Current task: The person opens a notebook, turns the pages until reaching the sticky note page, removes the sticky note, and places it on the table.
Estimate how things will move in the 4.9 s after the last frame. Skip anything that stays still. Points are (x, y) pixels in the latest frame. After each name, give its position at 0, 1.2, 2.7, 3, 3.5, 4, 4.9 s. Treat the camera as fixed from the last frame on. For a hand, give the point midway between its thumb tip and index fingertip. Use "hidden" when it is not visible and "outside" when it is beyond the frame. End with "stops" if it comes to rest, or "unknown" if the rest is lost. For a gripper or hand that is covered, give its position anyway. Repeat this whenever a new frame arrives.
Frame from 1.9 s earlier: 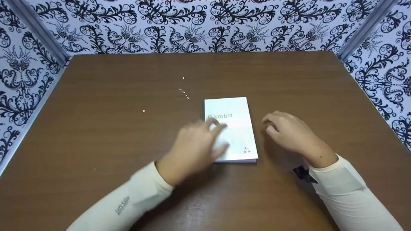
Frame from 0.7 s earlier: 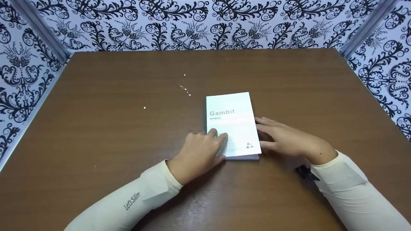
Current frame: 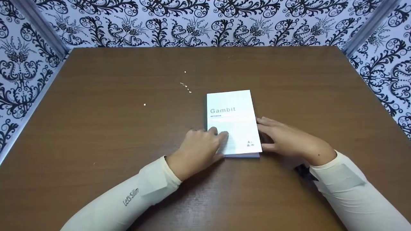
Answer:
white Gambit notebook: (232, 124) (232, 122) (231, 122) (232, 124) (235, 125) (229, 125) (213, 123)
left hand: (223, 149) (226, 143) (237, 126) (235, 124) (231, 124) (223, 121) (199, 122)

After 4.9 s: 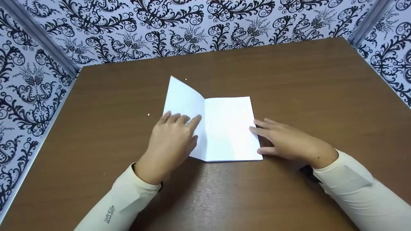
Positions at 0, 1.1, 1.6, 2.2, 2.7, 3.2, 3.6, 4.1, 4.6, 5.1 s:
left hand: (198, 129) (211, 150) (214, 152) (219, 150) (219, 150) (217, 150) (216, 149) (218, 143) (224, 129) (221, 125)

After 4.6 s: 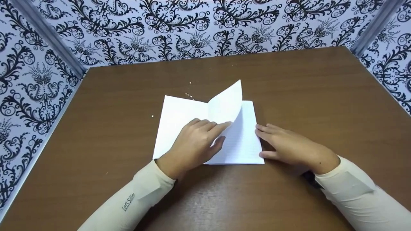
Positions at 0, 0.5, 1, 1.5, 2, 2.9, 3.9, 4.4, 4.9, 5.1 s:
left hand: (227, 132) (225, 128) (211, 127) (207, 123) (196, 121) (182, 127) (181, 134) (176, 138) (177, 137) (178, 134)

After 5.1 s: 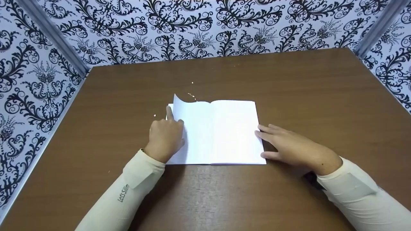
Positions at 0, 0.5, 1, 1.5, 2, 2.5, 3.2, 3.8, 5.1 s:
left hand: (180, 133) (199, 132) (224, 152) (224, 154) (223, 153) (223, 155) (222, 153) (222, 155) (220, 153)

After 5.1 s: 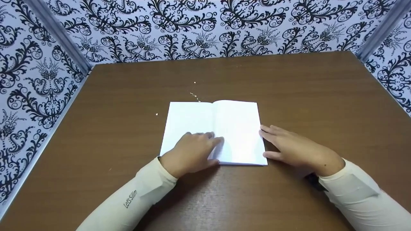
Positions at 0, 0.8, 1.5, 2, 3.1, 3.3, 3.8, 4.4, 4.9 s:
left hand: (221, 153) (224, 152) (231, 154) (233, 150) (204, 137) (196, 132) (186, 125) (178, 133) (173, 142)

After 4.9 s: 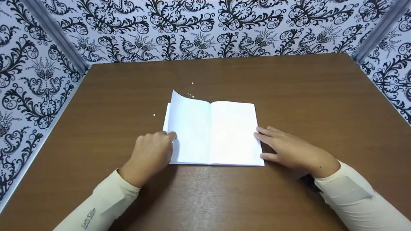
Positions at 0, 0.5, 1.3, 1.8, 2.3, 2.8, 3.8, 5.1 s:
left hand: (171, 143) (169, 146) (176, 150) (196, 144) (217, 146) (226, 152) (226, 152) (225, 146)

